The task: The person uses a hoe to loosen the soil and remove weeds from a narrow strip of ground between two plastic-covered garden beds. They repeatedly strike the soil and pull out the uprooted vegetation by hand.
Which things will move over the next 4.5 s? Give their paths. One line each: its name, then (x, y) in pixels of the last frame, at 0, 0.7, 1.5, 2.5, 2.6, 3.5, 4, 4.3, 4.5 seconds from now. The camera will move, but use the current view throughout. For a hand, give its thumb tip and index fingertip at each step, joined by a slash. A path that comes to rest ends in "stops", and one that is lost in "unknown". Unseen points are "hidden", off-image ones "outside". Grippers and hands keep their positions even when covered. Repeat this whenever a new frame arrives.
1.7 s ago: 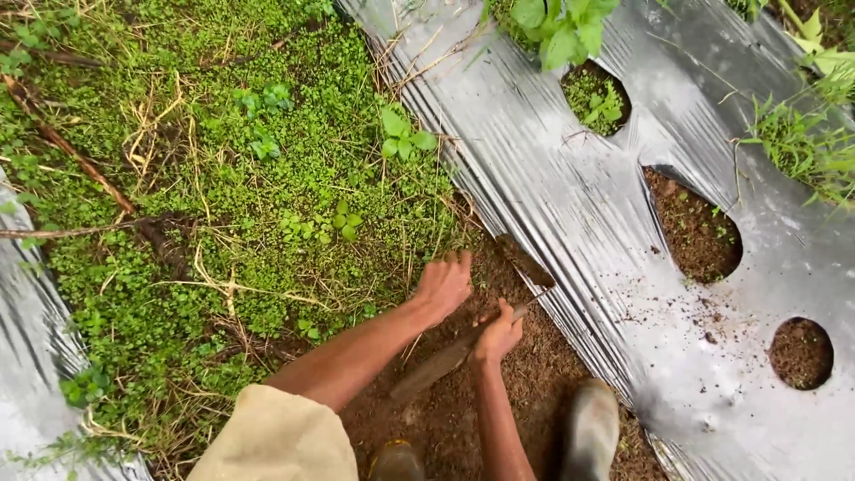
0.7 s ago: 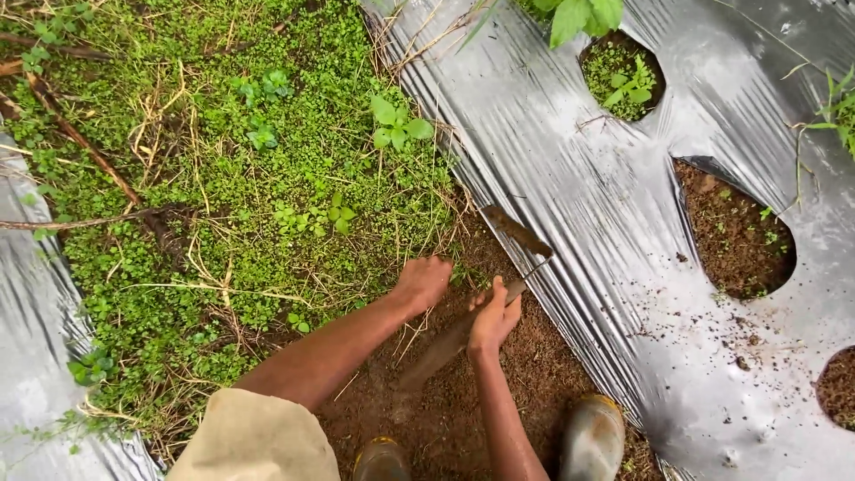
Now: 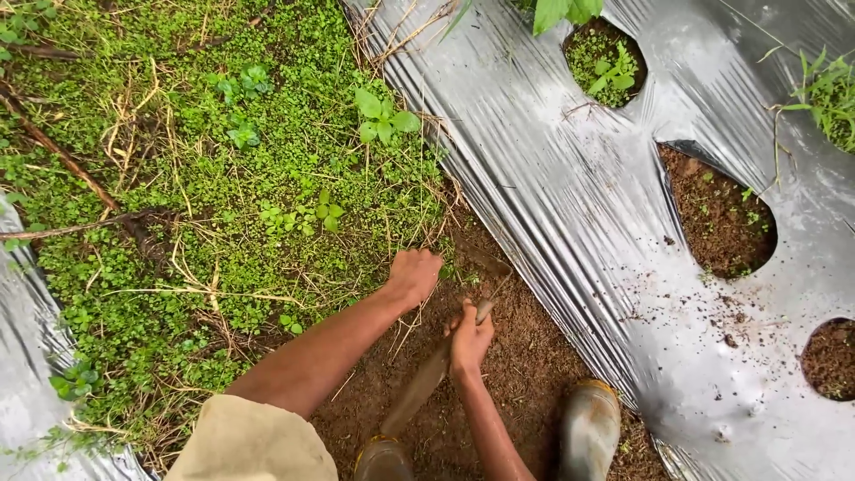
wooden-handled hand hoe: (452, 345) (454, 334) (455, 343) (419, 364) (432, 359) (431, 353) (427, 354) (407, 360) (410, 362)
left hand: (426, 277)/(422, 285) (409, 278)/(409, 282) (407, 278)/(406, 278) (435, 298)/(443, 273) (407, 299)/(422, 272) (419, 308)/(415, 283) (392, 276)/(403, 271) (386, 282)/(399, 267) (380, 282)/(394, 267)
right hand: (467, 302)/(462, 312) (481, 294)/(475, 303) (473, 291)/(468, 296) (438, 321)/(434, 327) (458, 314)/(454, 318) (456, 308)/(452, 318) (449, 306)/(448, 318) (420, 317)/(416, 326) (425, 315)/(425, 326)

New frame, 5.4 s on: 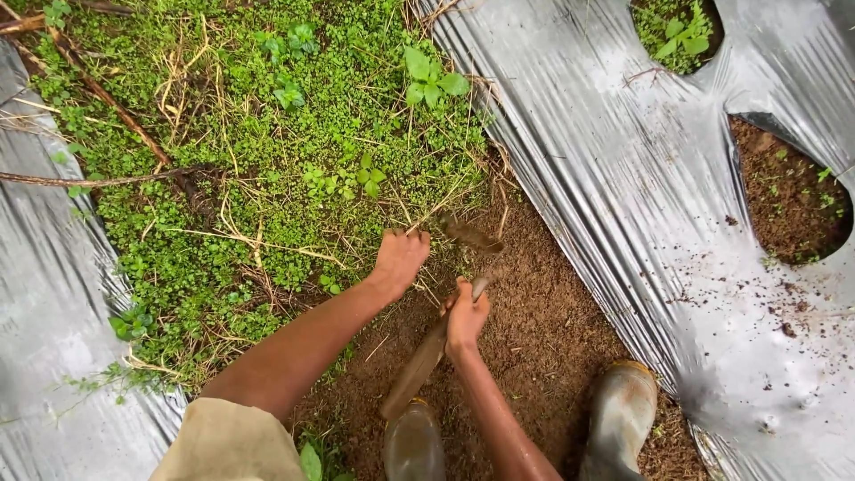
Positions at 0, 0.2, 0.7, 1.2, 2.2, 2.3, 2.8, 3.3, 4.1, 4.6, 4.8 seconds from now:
wooden-handled hand hoe: (445, 329) (456, 320) (452, 319) (442, 329) (430, 337) (428, 342) (435, 335) (428, 347) (439, 350) (421, 357) (435, 353)
left hand: (401, 261)/(415, 245) (418, 268)/(426, 251) (417, 264)/(425, 253) (424, 263)/(427, 244) (413, 260)/(419, 255) (413, 260)/(419, 254) (410, 269)/(414, 246) (407, 269)/(408, 240) (399, 249)/(401, 237) (433, 292)/(452, 279) (421, 289)/(444, 283)
right hand: (461, 280)/(456, 290) (484, 271)/(477, 279) (485, 278)/(478, 284) (469, 282)/(462, 290) (451, 296)/(444, 304) (446, 299)/(441, 308) (452, 291)/(448, 301) (441, 299)/(437, 307) (454, 301)/(450, 306) (440, 317)/(437, 322) (459, 308)/(456, 314)

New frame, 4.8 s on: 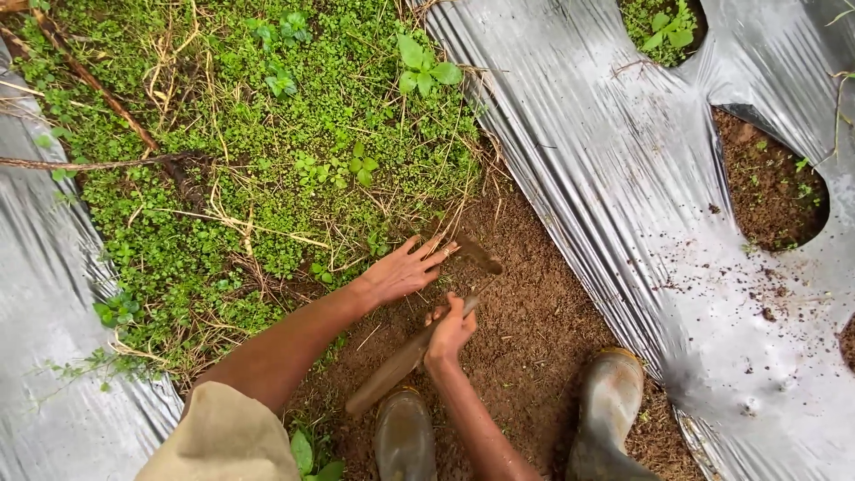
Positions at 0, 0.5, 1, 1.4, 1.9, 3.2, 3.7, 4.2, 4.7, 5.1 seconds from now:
wooden-handled hand hoe: (426, 339) (431, 328) (443, 316) (414, 349) (404, 352) (412, 353) (415, 348) (417, 336) (424, 324) (399, 359)
left hand: (412, 275)/(435, 270) (394, 264)/(408, 259) (395, 263)/(400, 258) (401, 265)/(402, 261) (400, 272)/(399, 273) (404, 275)/(400, 277) (396, 271)/(393, 276) (389, 274)/(388, 280) (387, 278)/(384, 287) (384, 288)/(385, 294)
right hand: (450, 294)/(447, 300) (459, 279)/(455, 288) (474, 268)/(472, 279) (435, 307)/(432, 316) (421, 311)/(418, 320) (433, 299)/(428, 306) (439, 301)/(434, 307) (444, 288)/(439, 294) (451, 277)/(445, 285) (418, 299)/(411, 311)

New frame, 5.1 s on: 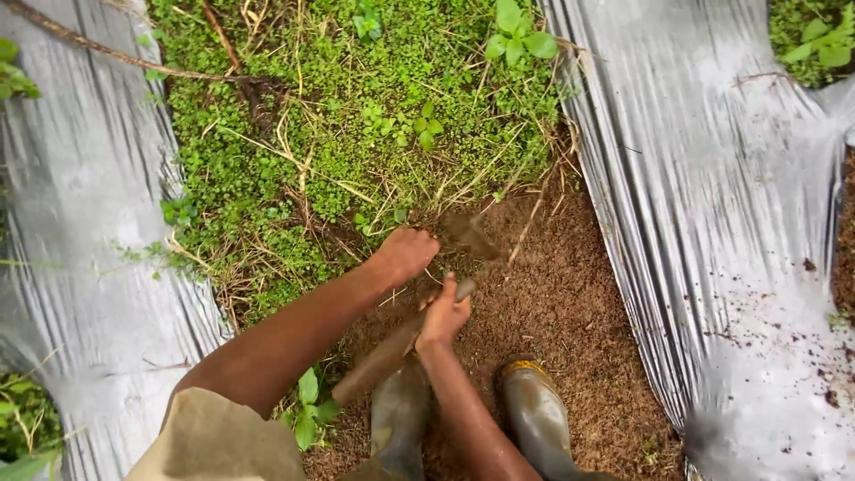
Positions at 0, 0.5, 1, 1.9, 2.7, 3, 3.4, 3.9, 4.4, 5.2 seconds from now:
wooden-handled hand hoe: (417, 329) (429, 327) (431, 345) (447, 339) (444, 338) (443, 343) (433, 348) (441, 345) (460, 342) (479, 355)
left hand: (419, 256)/(419, 262) (416, 268)/(416, 268) (415, 282)/(415, 284) (442, 273)/(440, 276) (440, 276)/(438, 268) (438, 278)/(436, 271) (436, 280)/(435, 280) (432, 284)/(435, 284) (429, 285)/(433, 283) (438, 285)/(437, 274)
right hand: (449, 276)/(440, 286) (460, 277)/(457, 281) (458, 298)/(450, 307) (468, 304)/(472, 299) (475, 310)/(474, 312) (469, 307)/(468, 310) (454, 312)/(451, 317) (474, 310)/(472, 310) (497, 311)/(497, 312) (503, 309)/(499, 308)

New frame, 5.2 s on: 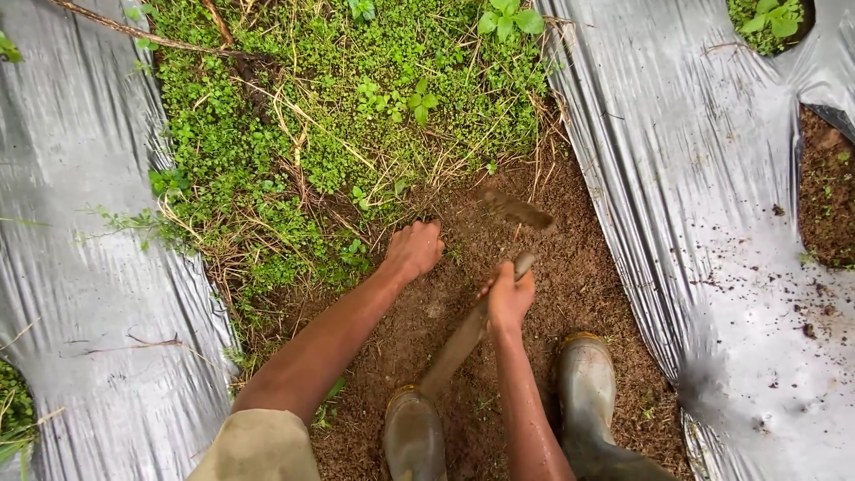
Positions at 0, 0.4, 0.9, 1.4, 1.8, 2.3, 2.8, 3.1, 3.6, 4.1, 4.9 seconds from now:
wooden-handled hand hoe: (481, 314) (472, 321) (452, 315) (438, 310) (403, 335) (407, 340) (421, 334) (433, 303) (439, 284) (421, 285) (433, 272)
left hand: (437, 250)/(434, 242) (440, 243)/(440, 227) (435, 242)/(435, 225) (430, 242)/(429, 228) (390, 222)/(379, 199) (409, 248)/(404, 243) (377, 245)/(379, 231) (418, 239)/(427, 223) (412, 233)/(417, 201) (401, 246)/(398, 239) (411, 220)/(408, 183)
right hand: (503, 268)/(499, 268) (491, 276)/(485, 278) (476, 276)/(473, 279) (462, 272)/(461, 275) (418, 297)/(416, 300) (414, 302)/(410, 307) (438, 293)/(435, 294) (455, 261)/(453, 263) (468, 242)/(468, 249) (450, 247)/(447, 253) (450, 236)/(446, 238)

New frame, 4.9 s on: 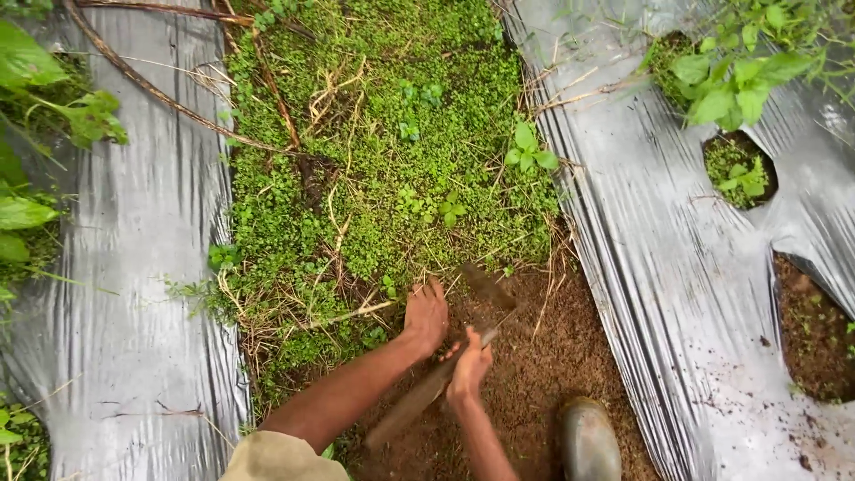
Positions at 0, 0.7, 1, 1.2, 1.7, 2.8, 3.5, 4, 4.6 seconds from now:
wooden-handled hand hoe: (450, 365) (439, 379) (434, 380) (443, 386) (454, 378) (438, 383) (437, 384) (420, 408) (413, 421)
left hand: (433, 311)/(433, 277) (421, 317)/(419, 320) (419, 319)/(414, 321) (417, 323)/(414, 325) (421, 318)/(412, 312) (419, 320)/(414, 325) (419, 329)/(413, 331) (382, 336)/(392, 290) (393, 358)/(398, 313)
right hand: (469, 331)/(464, 333) (444, 343)/(440, 348) (441, 340)/(439, 345) (448, 339)/(445, 343) (460, 328)/(456, 335) (451, 342)/(440, 347) (438, 345)/(436, 353) (428, 364)/(423, 370) (429, 380)/(426, 381)

